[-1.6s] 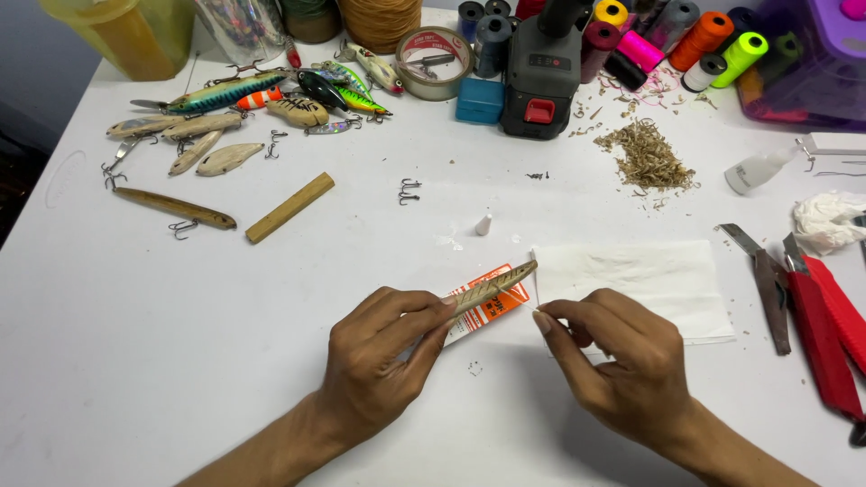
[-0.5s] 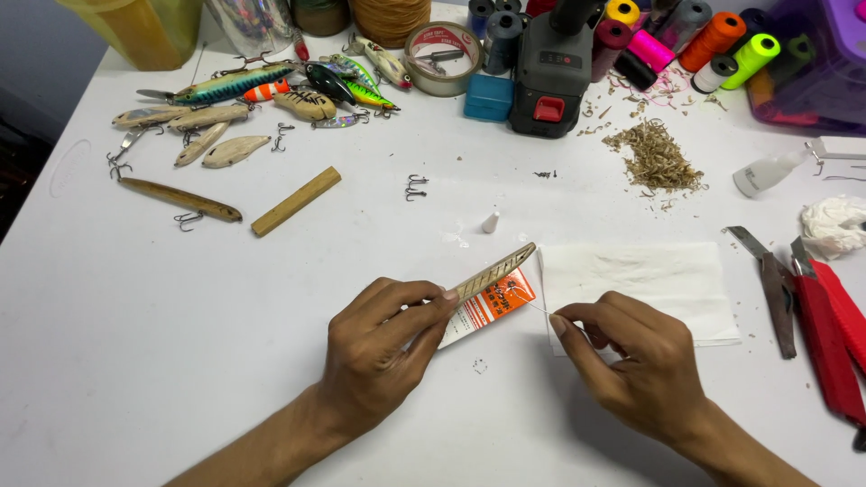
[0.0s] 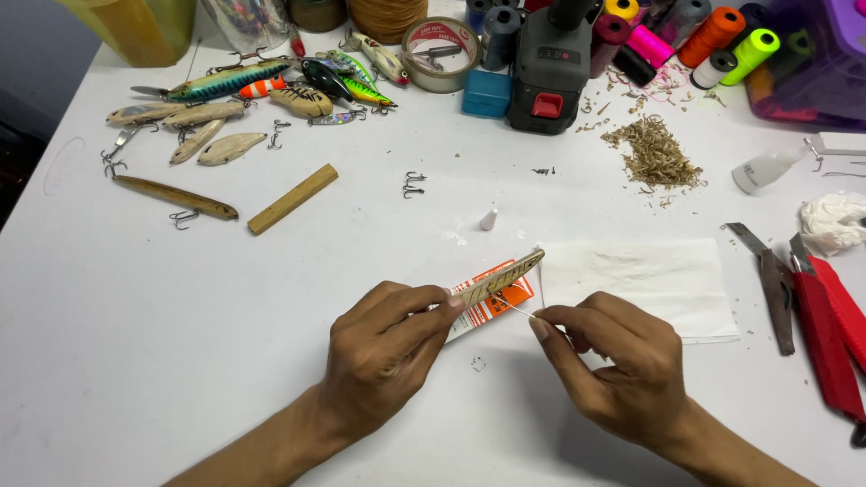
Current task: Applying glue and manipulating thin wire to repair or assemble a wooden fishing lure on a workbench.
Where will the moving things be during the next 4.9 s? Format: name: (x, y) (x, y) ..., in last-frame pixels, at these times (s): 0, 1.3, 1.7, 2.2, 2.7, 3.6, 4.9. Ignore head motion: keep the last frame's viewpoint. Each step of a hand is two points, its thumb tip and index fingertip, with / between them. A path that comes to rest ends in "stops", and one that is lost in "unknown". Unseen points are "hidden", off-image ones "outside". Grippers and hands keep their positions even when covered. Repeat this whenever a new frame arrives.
carved wooden lure with dark stripes: (494, 281) (488, 278) (483, 272) (485, 275) (494, 285) (492, 285) (476, 263)
thin bent metal wire: (518, 310) (539, 282) (536, 301) (530, 303) (528, 297) (516, 303) (531, 302)
left hand: (447, 306)/(455, 304) (443, 303)/(454, 302) (438, 297)/(448, 295) (441, 301)/(451, 300) (450, 307)/(461, 306) (448, 304)/(462, 303) (438, 296)/(439, 293)
right hand: (541, 322)/(543, 322) (566, 296)/(564, 299) (564, 314)/(565, 317) (553, 314)/(557, 321) (552, 312)/(554, 313) (543, 316)/(544, 320) (556, 317)/(557, 320)

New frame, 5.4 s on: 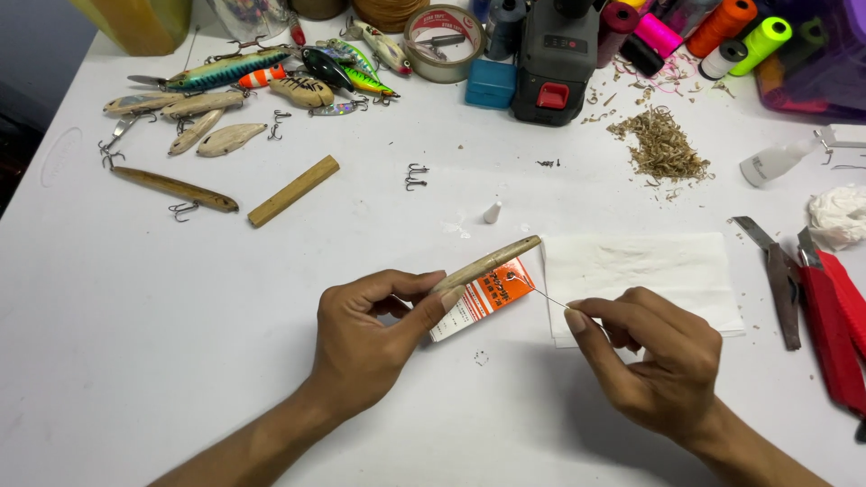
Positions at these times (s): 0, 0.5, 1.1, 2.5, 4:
thin bent metal wire: (548, 298) (521, 293) (512, 295) (531, 295) (512, 288)
left hand: (452, 296)/(446, 282) (453, 307)/(454, 296) (457, 308)/(451, 292) (439, 284)/(437, 283) (448, 291)/(449, 301)
right hand: (578, 311)/(578, 313) (547, 307)/(550, 307) (536, 307)/(536, 310) (556, 305)/(558, 311) (538, 300)/(539, 302)

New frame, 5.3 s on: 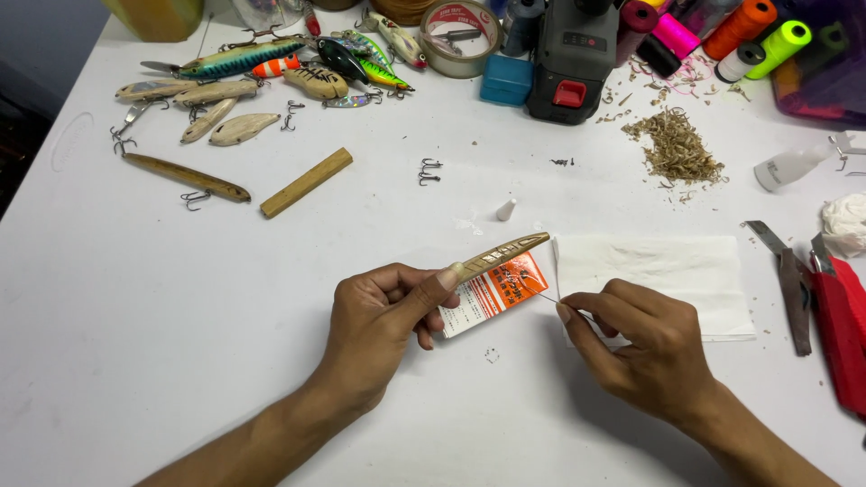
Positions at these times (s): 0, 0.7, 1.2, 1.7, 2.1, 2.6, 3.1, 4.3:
thin bent metal wire: (543, 295) (533, 286) (537, 283) (536, 284) (568, 280) (545, 292) (546, 291) (549, 285)
left hand: (455, 275)/(454, 294) (465, 282)/(463, 312) (464, 280)/(463, 318) (464, 281)/(463, 317) (458, 276)/(460, 313) (450, 264)/(452, 313) (461, 277)/(463, 323) (453, 267)/(462, 309)
right hand: (569, 308)/(569, 312) (559, 302)/(562, 298) (562, 298)/(564, 295) (562, 298)/(563, 297) (597, 293)/(597, 297) (573, 305)/(570, 307) (572, 306)/(574, 303) (573, 298)/(575, 299)

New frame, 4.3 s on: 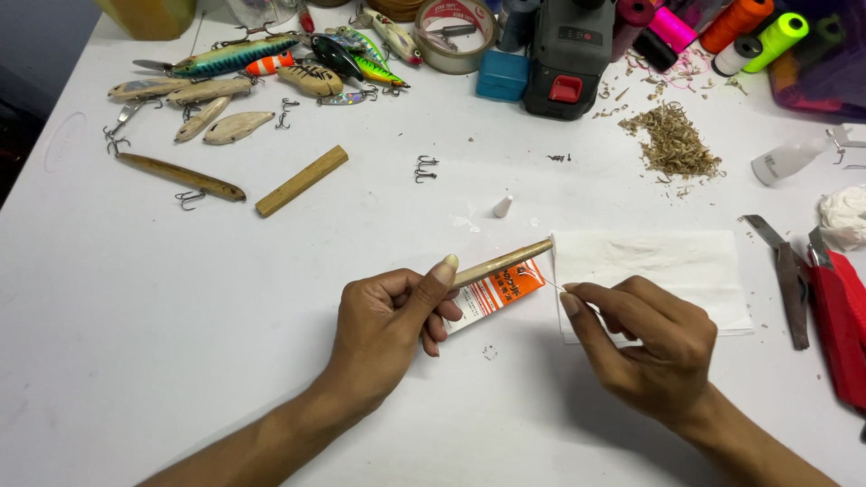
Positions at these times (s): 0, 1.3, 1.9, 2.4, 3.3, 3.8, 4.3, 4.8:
thin bent metal wire: (547, 281) (554, 282) (514, 287) (522, 285) (516, 291) (554, 293) (541, 293) (534, 302)
left hand: (450, 264)/(459, 307) (450, 263)/(453, 315) (453, 267)/(456, 319) (457, 273)/(459, 316) (462, 290)/(464, 301) (453, 282)/(454, 290) (460, 294)/(451, 296) (462, 302)/(456, 302)
right hand: (570, 295)/(573, 296) (582, 295)/(584, 299) (542, 302)/(545, 305) (548, 297)/(551, 304) (542, 305)/(542, 308) (581, 311)/(581, 311) (566, 309)/(566, 309) (558, 316)/(563, 316)

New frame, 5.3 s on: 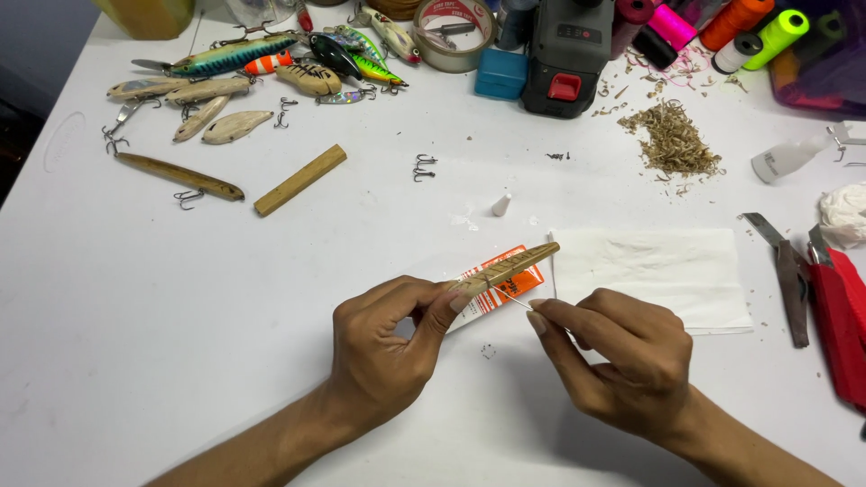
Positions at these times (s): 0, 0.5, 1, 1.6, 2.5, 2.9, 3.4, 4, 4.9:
carved wooden lure with dark stripes: (502, 269) (500, 268) (500, 268) (487, 247) (508, 273) (510, 274) (506, 273) (506, 273) (497, 270)
thin bent metal wire: (513, 298) (511, 288) (503, 293) (551, 290) (550, 299) (523, 294) (537, 290) (521, 294) (547, 290)
left hand: (458, 296)/(460, 301) (454, 277)/(454, 318) (452, 271)/(458, 315) (440, 262)/(444, 292) (464, 304)/(457, 288) (463, 303)/(460, 295) (460, 302)/(455, 291) (460, 302)/(461, 295) (455, 295)/(454, 284)
right hand: (538, 311)/(543, 314) (539, 304)/(541, 303) (532, 310)/(532, 308) (578, 306)/(578, 306) (582, 317)/(582, 313) (547, 309)/(551, 305) (561, 303)/(564, 299) (546, 307)/(552, 307) (573, 304)/(575, 304)

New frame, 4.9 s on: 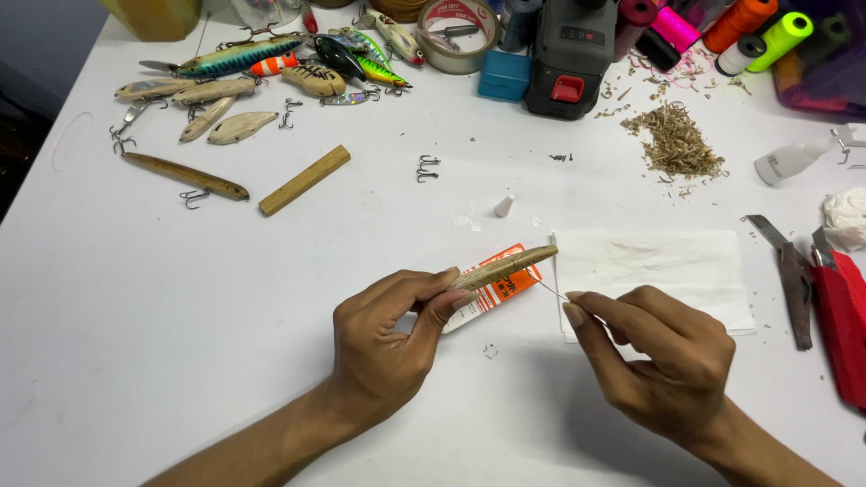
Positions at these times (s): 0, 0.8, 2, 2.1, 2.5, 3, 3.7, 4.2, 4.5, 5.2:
carved wooden lure with dark stripes: (499, 269) (494, 251) (505, 263) (505, 263) (503, 257) (506, 258) (497, 247) (501, 252) (508, 262) (508, 262)
thin bent metal wire: (549, 289) (536, 288) (508, 283) (505, 286) (509, 281) (532, 274) (539, 288) (544, 288) (530, 287) (529, 277)
left hand: (457, 294)/(456, 283) (448, 268)/(452, 261) (455, 279)/(462, 276) (455, 282)/(462, 275) (458, 283)/(462, 274) (452, 274)/(460, 270) (456, 284)/(457, 266) (461, 291)/(459, 272) (465, 298)/(463, 278) (466, 296)/(466, 278)
right hand: (575, 304)/(577, 303) (561, 304)/(562, 304) (534, 297)/(537, 296) (531, 299)/(533, 298) (538, 296)/(539, 295) (559, 287)/(561, 284) (564, 306)/(564, 304) (569, 306)/(570, 303) (559, 303)/(563, 299) (557, 294)/(559, 290)

